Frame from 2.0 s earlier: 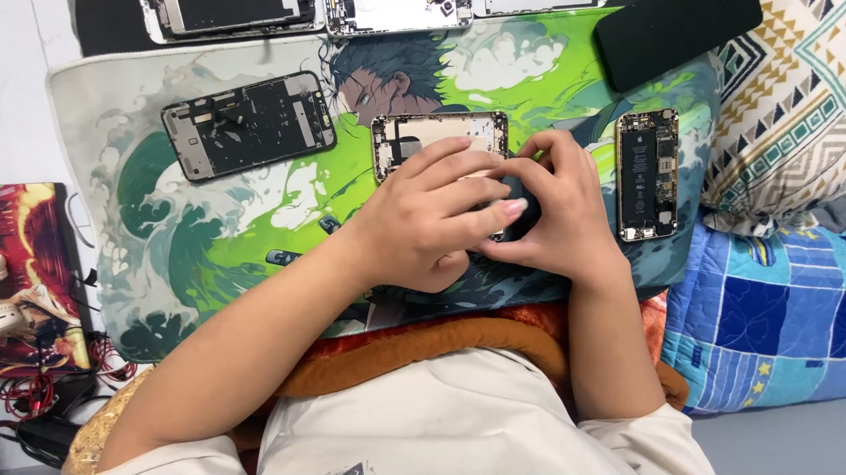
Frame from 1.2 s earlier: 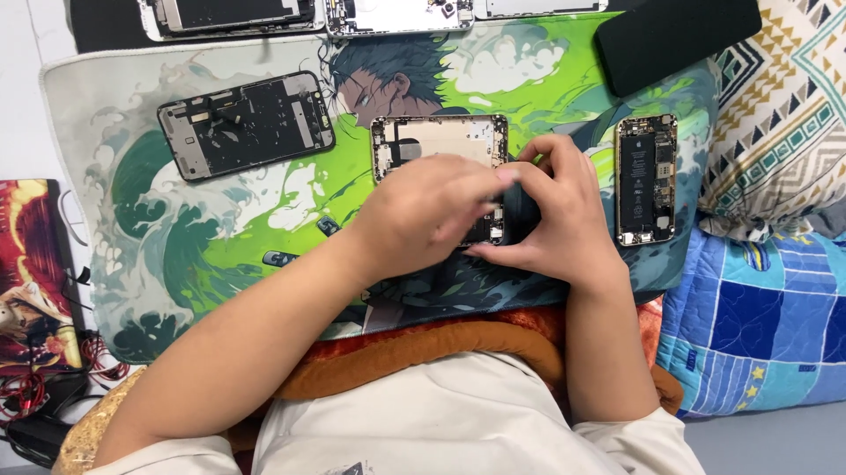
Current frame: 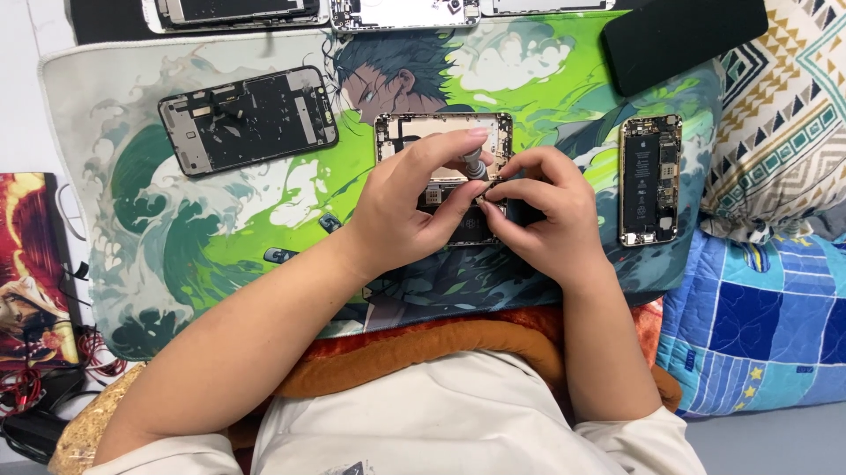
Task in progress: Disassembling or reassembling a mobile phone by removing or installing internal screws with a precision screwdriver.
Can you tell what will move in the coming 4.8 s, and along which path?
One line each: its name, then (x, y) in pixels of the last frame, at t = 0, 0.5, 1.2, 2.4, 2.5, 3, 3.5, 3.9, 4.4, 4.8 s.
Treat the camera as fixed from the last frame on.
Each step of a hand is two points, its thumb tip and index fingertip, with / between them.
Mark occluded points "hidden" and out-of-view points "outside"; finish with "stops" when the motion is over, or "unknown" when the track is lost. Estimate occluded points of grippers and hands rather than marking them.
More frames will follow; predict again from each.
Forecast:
left hand: (477, 184)/(479, 140) (478, 182)/(476, 138) (482, 183)/(486, 140) (481, 175)/(482, 127) (480, 175)/(481, 127) (482, 173)/(483, 125) (481, 175)/(482, 127) (484, 178)/(489, 131) (495, 189)/(505, 146) (494, 187)/(506, 150)
right hand: (486, 196)/(487, 196) (486, 196)/(487, 194) (486, 193)/(488, 195) (486, 192)/(489, 196) (487, 193)/(488, 195) (484, 192)/(487, 190) (489, 193)/(488, 194) (485, 195)/(489, 199) (486, 194)/(492, 200) (479, 219)/(495, 186)

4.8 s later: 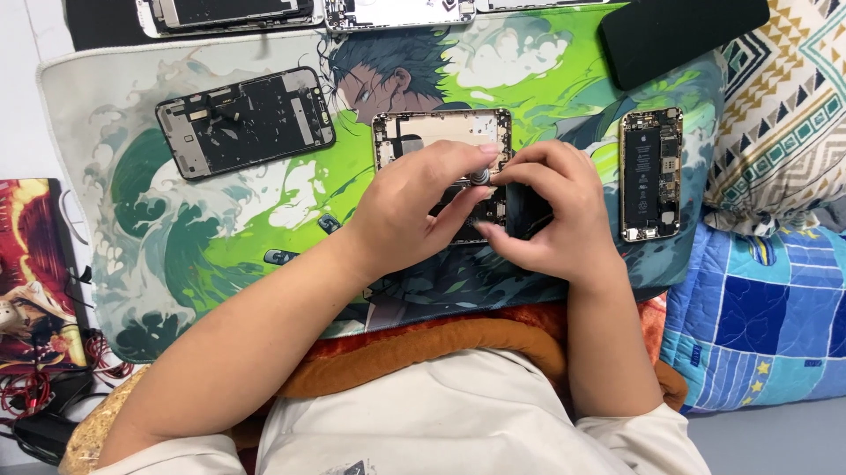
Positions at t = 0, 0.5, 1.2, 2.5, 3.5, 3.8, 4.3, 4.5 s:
silver precision screwdriver: (478, 175) (482, 181) (483, 182) (493, 209) (489, 203) (495, 211) (487, 203) (509, 226)
left hand: (491, 186)/(501, 148) (483, 191)/(500, 166) (484, 191)/(502, 165) (470, 230)/(535, 224) (464, 221)/(523, 212) (473, 227)/(529, 223) (463, 222)/(519, 213) (504, 244)/(550, 251)
right hand: (477, 217)/(493, 184) (466, 244)/(499, 161) (468, 241)/(492, 161) (529, 241)/(512, 200) (527, 230)/(488, 194) (513, 236)/(480, 193) (515, 232)/(480, 189) (502, 233)/(472, 174)

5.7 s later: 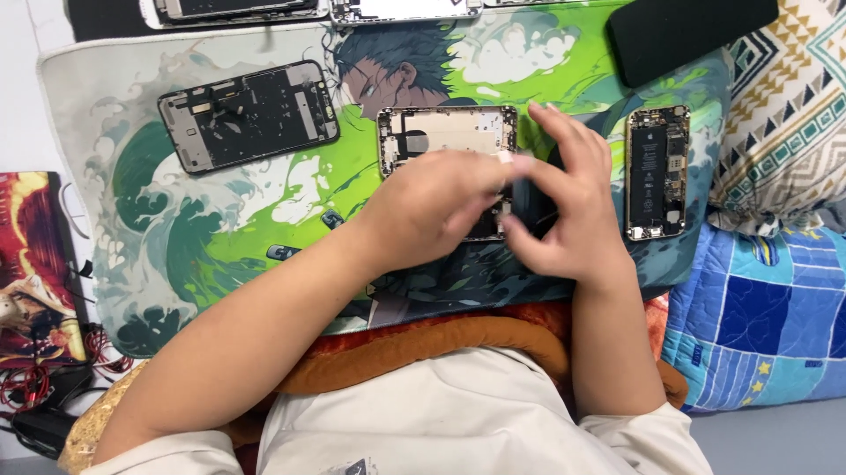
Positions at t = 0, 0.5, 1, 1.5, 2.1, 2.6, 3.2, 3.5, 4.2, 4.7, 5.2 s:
silver precision screwdriver: hidden (457, 127) (464, 132) (476, 149) (484, 158) (486, 159) (483, 159) (485, 159) (477, 152) (479, 160) (483, 169)
left hand: (486, 195)/(519, 166) (459, 145)/(465, 95) (462, 147)/(479, 103) (481, 171)/(479, 116) (485, 179)/(490, 127) (484, 181)/(491, 133) (483, 179)/(488, 131) (484, 180)/(489, 132) (470, 168)/(492, 125) (476, 172)/(499, 137) (476, 173)/(503, 146)
right hand: (504, 214)/(507, 167) (469, 238)/(495, 174) (471, 234)/(501, 167) (487, 184)/(493, 172) (486, 184)/(493, 185) (489, 184)/(495, 187) (488, 185)/(490, 187) (488, 184)/(490, 188) (468, 240)/(497, 173) stops

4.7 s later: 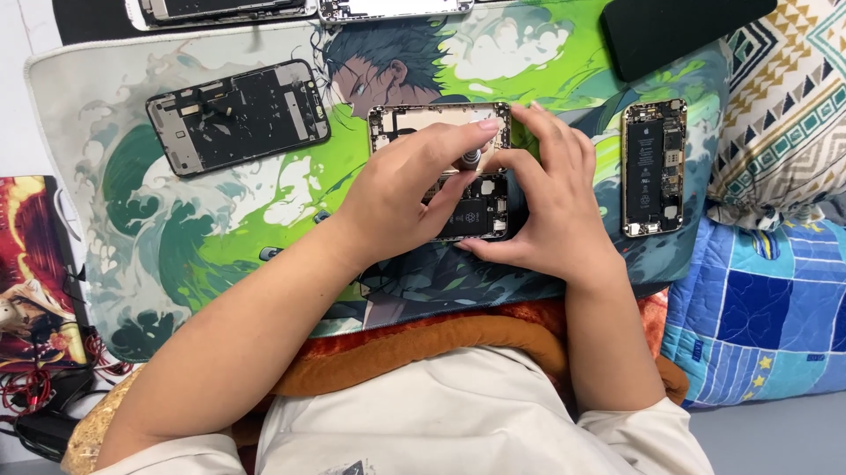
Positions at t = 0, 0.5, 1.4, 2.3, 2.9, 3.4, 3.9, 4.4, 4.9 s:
left hand: (467, 170)/(488, 135) (467, 171)/(493, 144) (478, 167)/(491, 155) (478, 169)/(504, 162) (500, 175)/(509, 161) (477, 173)/(498, 172) (490, 190)/(504, 174) (498, 170)/(512, 160) (471, 179)/(506, 170)
right hand: (462, 239)/(486, 169) (461, 239)/(489, 166) (462, 238)/(490, 158) (460, 239)/(487, 149) (460, 237)/(488, 157) (461, 238)/(492, 161) (463, 237)/(491, 153) stops

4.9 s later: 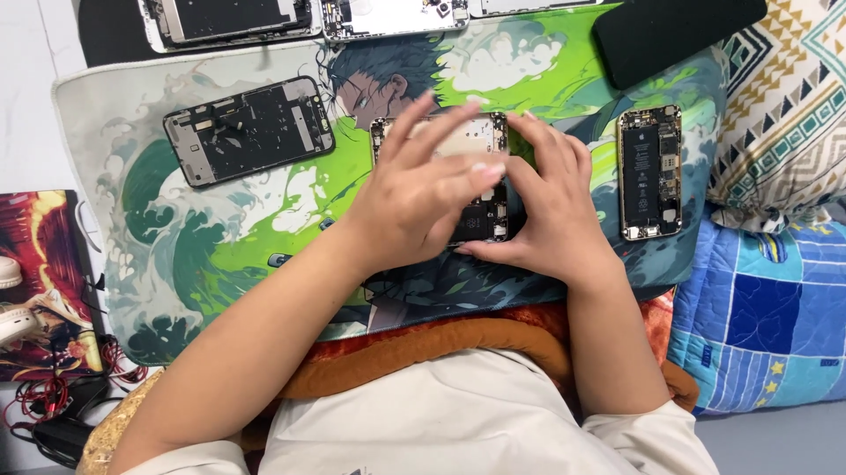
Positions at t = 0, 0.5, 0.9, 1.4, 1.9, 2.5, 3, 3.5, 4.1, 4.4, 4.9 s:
silver precision screwdriver: hidden hidden (430, 127) (436, 125) (434, 123) (433, 126) (436, 131) (435, 130) (438, 132) (441, 134) (450, 145)
left hand: (469, 185)/(499, 175) (502, 206)/(505, 163) (437, 140)/(427, 100) (441, 139)/(436, 92) (440, 140)/(437, 89) (442, 145)/(429, 91) (448, 150)/(434, 101) (448, 148)/(431, 95) (451, 152)/(433, 100) (450, 153)/(438, 103) (455, 160)/(453, 119)
right hand: (461, 244)/(485, 161) (461, 241)/(485, 153) (461, 245)/(485, 179) (460, 245)/(484, 178) (459, 245)/(484, 178) (463, 182)/(483, 167) (458, 163)/(463, 166) (456, 163)/(461, 165) (456, 163)/(460, 167) stops

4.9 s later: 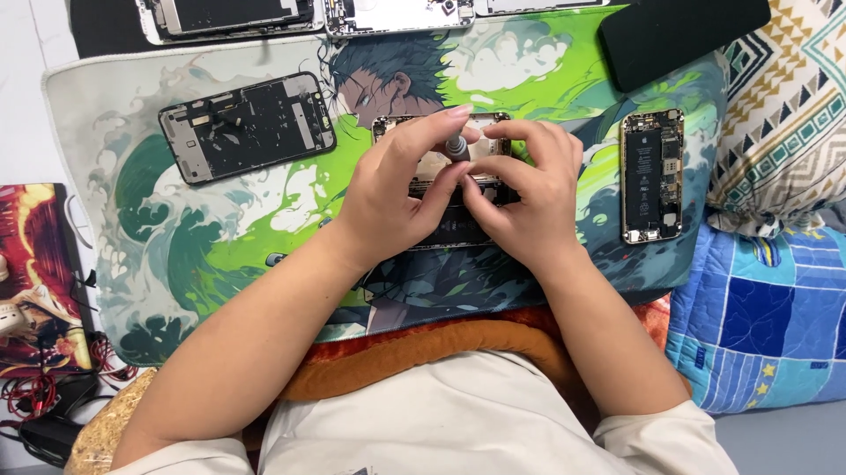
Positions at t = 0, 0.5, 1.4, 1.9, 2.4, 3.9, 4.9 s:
silver precision screwdriver: (456, 146) (456, 150) (514, 183) (515, 182) hidden (528, 211) (530, 216)
left hand: (461, 161)/(461, 120) (466, 170)/(456, 121) (514, 197)/(531, 161) (514, 196)/(533, 160) (499, 227)/(556, 205) (499, 230)/(558, 226) (511, 233)/(563, 233)
right hand: (467, 166)/(469, 172) (472, 230)/(494, 168) (483, 235)/(514, 181) (483, 235)/(515, 178) (482, 242)/(531, 177) (559, 221)/(529, 205) (545, 229)/(515, 199)

